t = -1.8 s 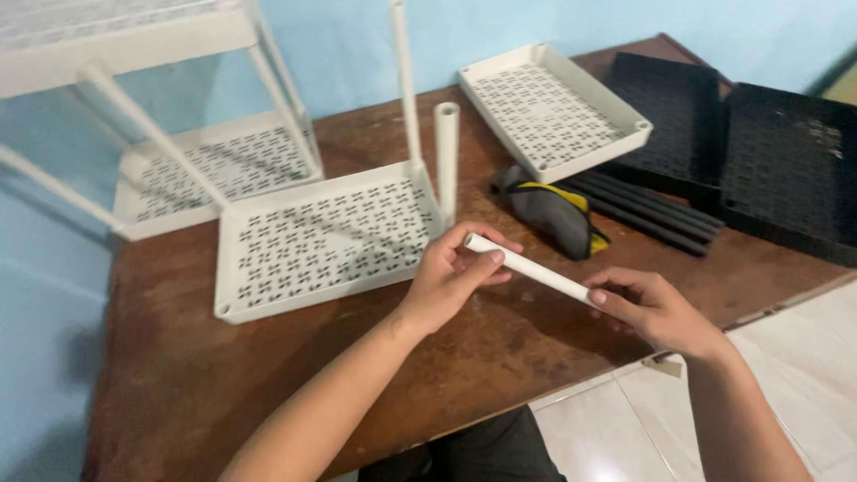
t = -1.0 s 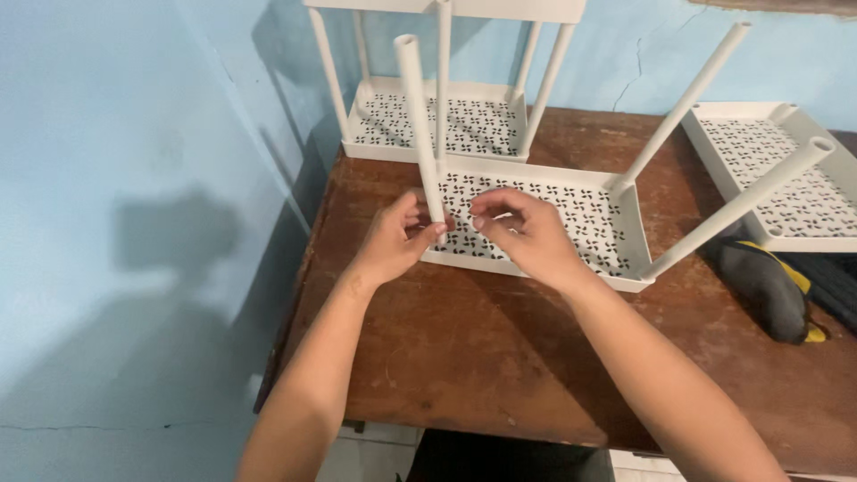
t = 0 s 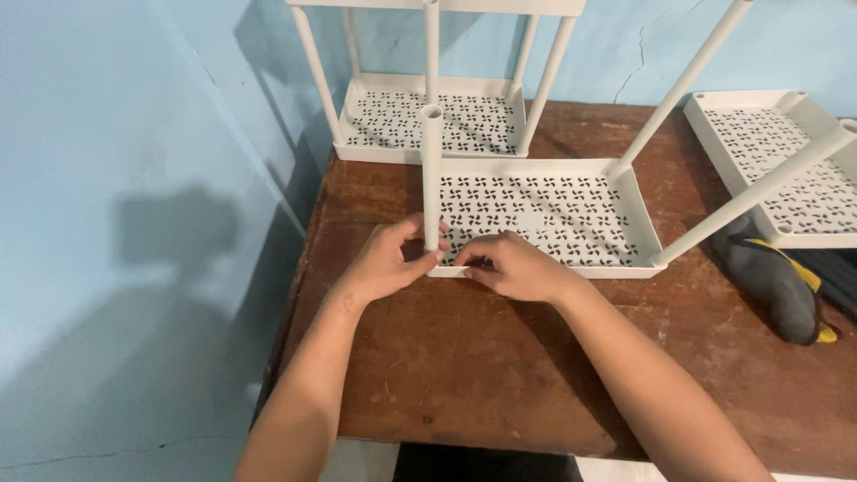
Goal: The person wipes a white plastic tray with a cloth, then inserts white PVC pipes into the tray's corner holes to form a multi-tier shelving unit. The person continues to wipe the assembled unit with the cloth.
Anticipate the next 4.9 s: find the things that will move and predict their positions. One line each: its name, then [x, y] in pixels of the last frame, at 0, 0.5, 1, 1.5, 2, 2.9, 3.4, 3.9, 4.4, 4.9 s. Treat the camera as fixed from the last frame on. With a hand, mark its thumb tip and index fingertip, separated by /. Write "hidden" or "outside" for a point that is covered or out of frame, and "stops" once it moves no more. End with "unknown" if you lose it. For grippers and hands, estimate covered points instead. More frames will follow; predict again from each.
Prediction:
left hand: [442, 252]/[445, 226] [456, 155]/[455, 160] [464, 169]/[444, 194] [453, 155]/[456, 159] [414, 136]/[436, 188] [464, 205]/[435, 231] [479, 148]/[471, 173] [467, 163]/[444, 188] [469, 212]/[448, 239] [471, 241]/[457, 250]
right hand: [471, 276]/[461, 267] [428, 264]/[431, 238] [421, 258]/[417, 253] [432, 245]/[420, 230] [433, 244]/[417, 245] [473, 280]/[481, 271] [475, 280]/[478, 265] [474, 280]/[483, 270] [473, 283]/[479, 272] [467, 271]/[474, 260]

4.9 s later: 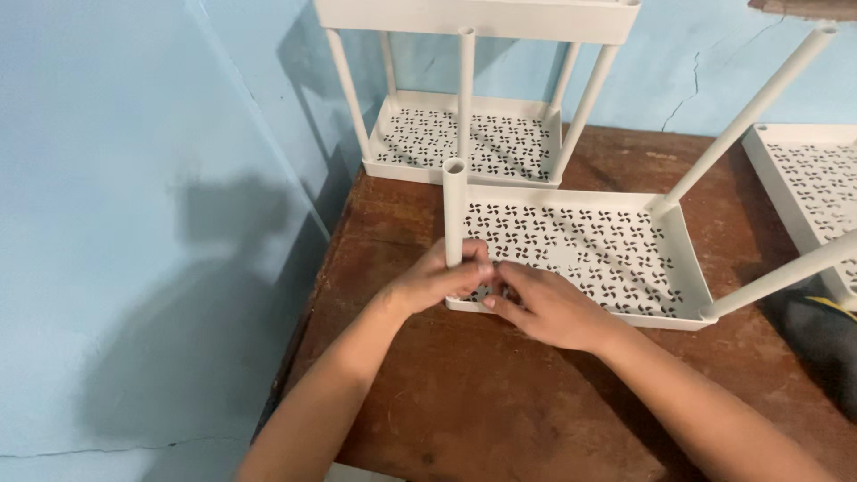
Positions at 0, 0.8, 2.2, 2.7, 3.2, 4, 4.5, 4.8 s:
white PVC pipe: [454, 225] [594, 250] [795, 225] [793, 233] [804, 229] [798, 244] [795, 236] [794, 227]
white tray with upright pipes: [573, 257] [620, 240] [653, 204] [650, 204] [655, 201] [657, 212] [638, 209] [639, 209]
left hand: [491, 275]/[476, 282] [519, 309]/[530, 308] [657, 285]/[676, 283] [608, 190]/[596, 211] [628, 190]/[615, 195] [626, 181]/[583, 201] [603, 225]/[558, 241] [604, 232]/[567, 240]
right hand: [486, 304]/[494, 291] [534, 273]/[566, 301] [724, 233]/[732, 257] [722, 234]/[734, 277] [741, 227]/[744, 248] [766, 239]/[772, 275] [707, 252]/[732, 289] [709, 249]/[723, 274]

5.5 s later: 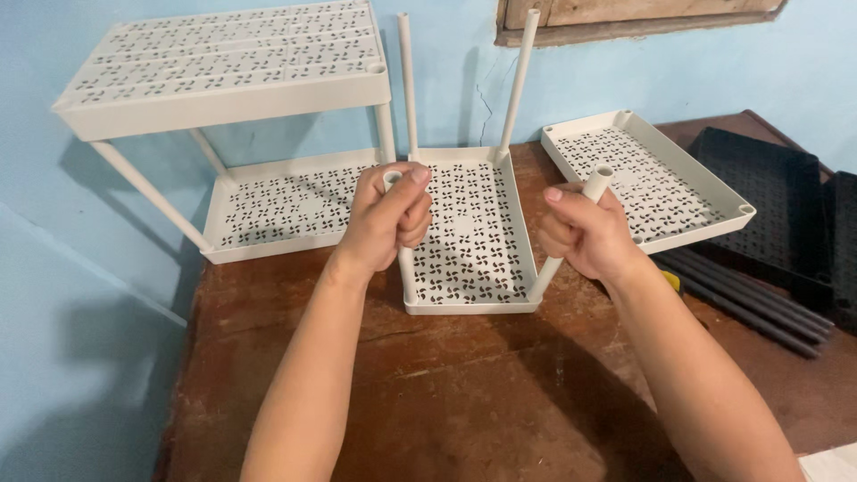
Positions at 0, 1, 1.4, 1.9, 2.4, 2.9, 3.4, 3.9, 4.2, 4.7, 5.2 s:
white PVC pipe: [572, 230] [395, 286] [279, 284] [267, 296] [258, 307] [261, 281] [254, 313] [268, 297] [335, 277] [387, 191] [455, 149]
white tray with upright pipes: [465, 230] [450, 275] [419, 307] [425, 301] [424, 299] [421, 290] [412, 306] [425, 310] [479, 320] [524, 313] [532, 287]
left hand: [421, 174]/[409, 208] [347, 302]/[331, 255] [294, 257]/[307, 242] [273, 242]/[277, 263] [266, 261]/[246, 299] [277, 234]/[275, 245] [279, 247]/[266, 286] [300, 266]/[298, 265] [354, 272]/[357, 251] [396, 210]/[378, 176] [443, 257]/[461, 234]
right hand: [556, 194]/[583, 220] [372, 325]/[388, 344] [349, 353]/[341, 324] [568, 252]/[586, 231] [572, 240]/[596, 274] [547, 234]/[570, 253] [579, 219]/[599, 253] [579, 237]/[603, 267] [652, 269]/[678, 303] [647, 333]/[662, 354] [465, 272]/[473, 288]

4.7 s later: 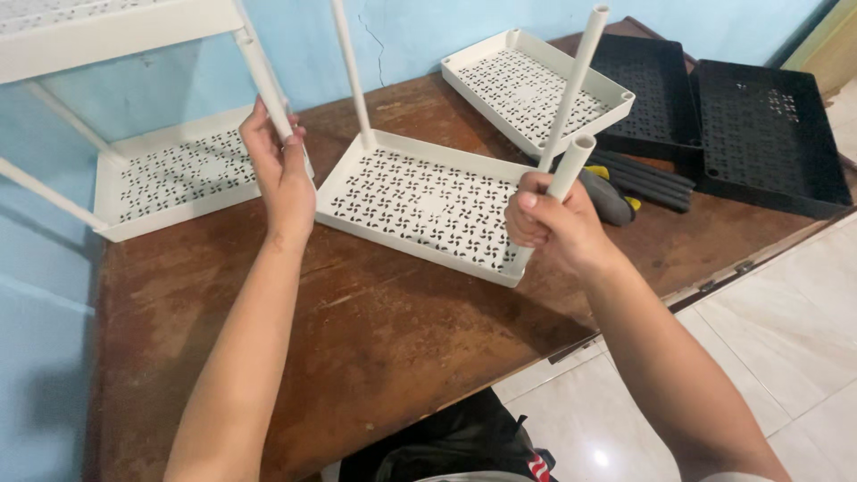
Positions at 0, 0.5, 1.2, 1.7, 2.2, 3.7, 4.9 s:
white PVC pipe: [273, 104] [329, 45] stops
white tray with upright pipes: [428, 205] [427, 175] [413, 161] [397, 144] [394, 137] [379, 150] [354, 138]
left hand: [294, 130]/[265, 95] [344, 165]/[359, 141] [363, 163]/[363, 166] [360, 141]/[363, 168] [365, 149]/[353, 183] [361, 197]/[361, 209] [523, 146]/[515, 120]
right hand: [527, 195]/[543, 213] [362, 170]/[374, 186] [506, 169]/[527, 147] [470, 132]/[488, 161] [475, 144]/[501, 165] [440, 150]/[458, 173] [555, 161]/[551, 123]

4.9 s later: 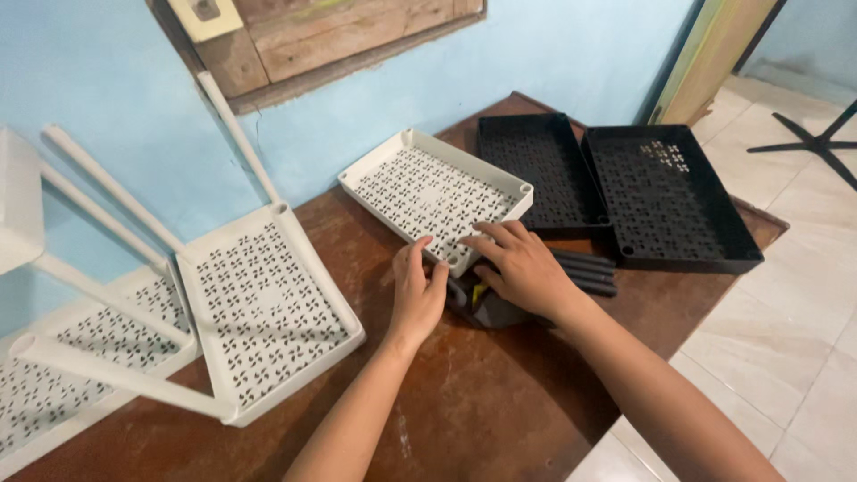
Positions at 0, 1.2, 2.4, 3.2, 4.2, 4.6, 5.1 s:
white perforated plastic tray: [433, 195] [445, 288] outside outside outside outside outside
gray and yellow cloth: [485, 303] hidden [435, 354] [292, 450] outside outside outside
left hand: [446, 262]/[431, 236] [384, 339]/[383, 305] outside outside outside outside outside
right hand: [481, 273]/[466, 239] [499, 398]/[479, 361] [407, 323]/[392, 311] [259, 395]/[241, 396] outside outside outside

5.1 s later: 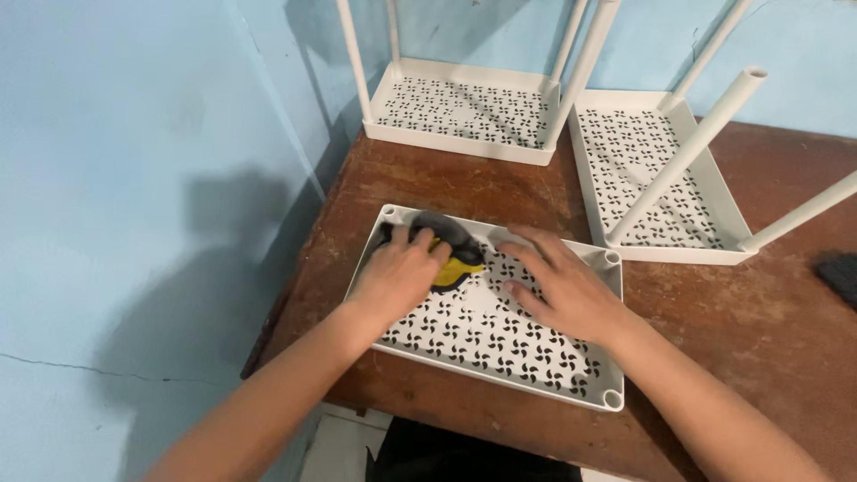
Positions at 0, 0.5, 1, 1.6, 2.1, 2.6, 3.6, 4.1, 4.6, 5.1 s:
white perforated plastic tray: [485, 305] [471, 306] [431, 230] [437, 174] [411, 178] [411, 188] [420, 195] [427, 195] [413, 190] [418, 195]
gray and yellow cloth: [442, 250] [457, 269] [417, 186] [389, 167] [396, 246] [323, 147] [381, 164] [342, 132] [438, 132] [382, 134]
left hand: [418, 272]/[439, 249] [422, 289]/[457, 269] [399, 187]/[412, 144] [352, 174]/[371, 143] [374, 224]/[386, 207] [307, 137]/[310, 104] [476, 163]/[468, 130] [344, 112]/[338, 105] [479, 147]/[474, 121] [429, 139]/[424, 115]
right hand: [508, 290]/[501, 245] [544, 255]/[517, 229] [499, 169]/[473, 149] [495, 135]/[479, 127] [500, 153]/[466, 132] [509, 153]/[485, 140] [533, 155]/[518, 151] stops

